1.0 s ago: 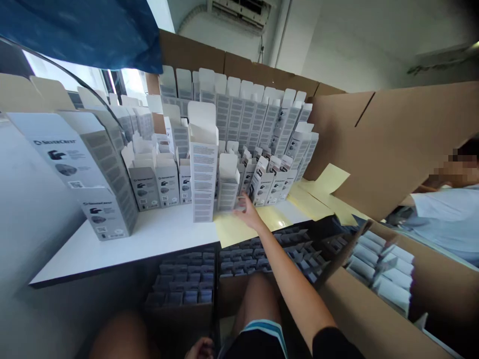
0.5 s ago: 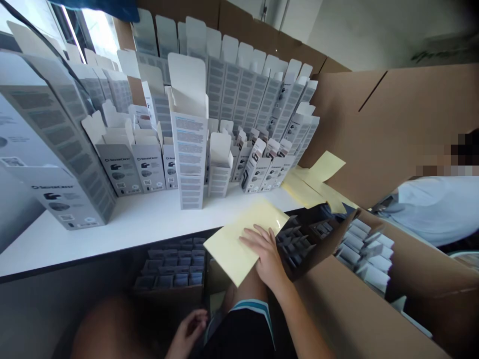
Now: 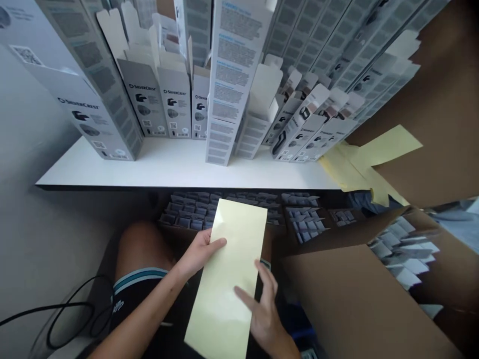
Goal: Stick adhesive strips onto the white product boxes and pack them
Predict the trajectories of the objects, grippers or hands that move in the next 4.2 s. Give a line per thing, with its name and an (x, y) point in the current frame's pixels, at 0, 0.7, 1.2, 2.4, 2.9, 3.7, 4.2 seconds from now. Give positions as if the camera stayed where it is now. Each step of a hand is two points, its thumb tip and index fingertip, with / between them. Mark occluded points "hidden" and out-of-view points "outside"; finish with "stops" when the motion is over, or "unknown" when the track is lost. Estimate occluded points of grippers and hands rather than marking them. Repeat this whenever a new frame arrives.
yellow adhesive backing sheet: (228, 279) (209, 276) (216, 276) (206, 279) (203, 274) (203, 275) (220, 286)
left hand: (227, 238)/(230, 236) (202, 261)/(207, 252) (221, 284)/(224, 280) (193, 260)/(174, 238) (187, 257)/(180, 248) (213, 300)/(218, 292) (221, 305)/(224, 298)

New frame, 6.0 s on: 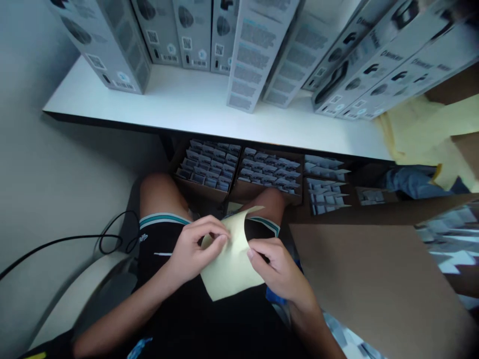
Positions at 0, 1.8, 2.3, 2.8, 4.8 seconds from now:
yellow adhesive backing sheet: (232, 257) (330, 134) stops
white product box with open flaps: (367, 65) (367, 65) (365, 59) (406, 57) hidden
right hand: (248, 248)/(265, 266) (316, 156)/(307, 161) (397, 46)/(418, 10) (454, 55)/(439, 60) (272, 252)/(265, 237)

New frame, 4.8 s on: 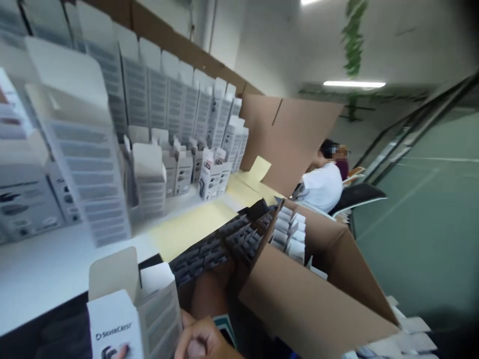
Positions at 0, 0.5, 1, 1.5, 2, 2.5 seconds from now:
white product box with open flaps: hidden hidden (188, 347) (117, 341) (101, 346) (100, 348)

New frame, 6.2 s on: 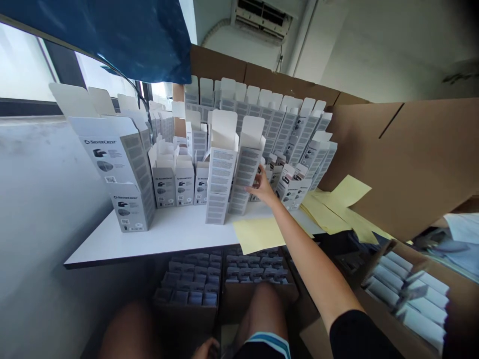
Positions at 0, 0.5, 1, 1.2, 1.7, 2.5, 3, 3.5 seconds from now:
yellow adhesive backing sheet: (260, 233) (266, 230) (258, 285) (250, 312) (232, 330) outside (228, 358) outside
right hand: (245, 187)/(258, 165) (281, 215)/(289, 201) (273, 289)/(254, 282) (257, 355)/(243, 351) (253, 354)/(244, 351) outside outside outside

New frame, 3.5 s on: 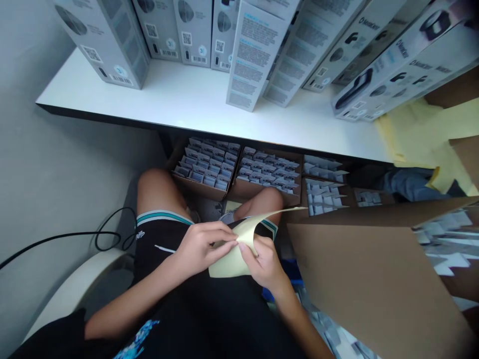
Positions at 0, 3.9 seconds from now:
yellow adhesive backing sheet: (241, 239) (335, 139)
white product box with open flaps: (389, 72) (354, 87)
right hand: (241, 244)/(239, 255) (340, 105)/(387, 93)

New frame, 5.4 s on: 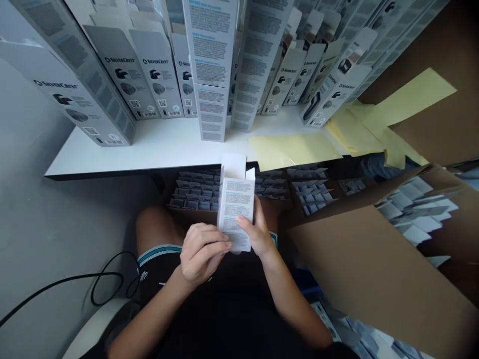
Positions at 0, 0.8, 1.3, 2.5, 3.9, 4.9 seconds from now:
left hand: (227, 245)/(231, 246) (228, 252)/(234, 251) (224, 250)/(233, 250) (231, 253)/(226, 267) (232, 253)/(230, 262) (227, 250)/(223, 261)
right hand: (237, 214)/(245, 191) (238, 215)/(246, 192) (237, 216)/(248, 192) (235, 220)/(255, 189) (239, 221)/(254, 190) (236, 221)/(248, 194)

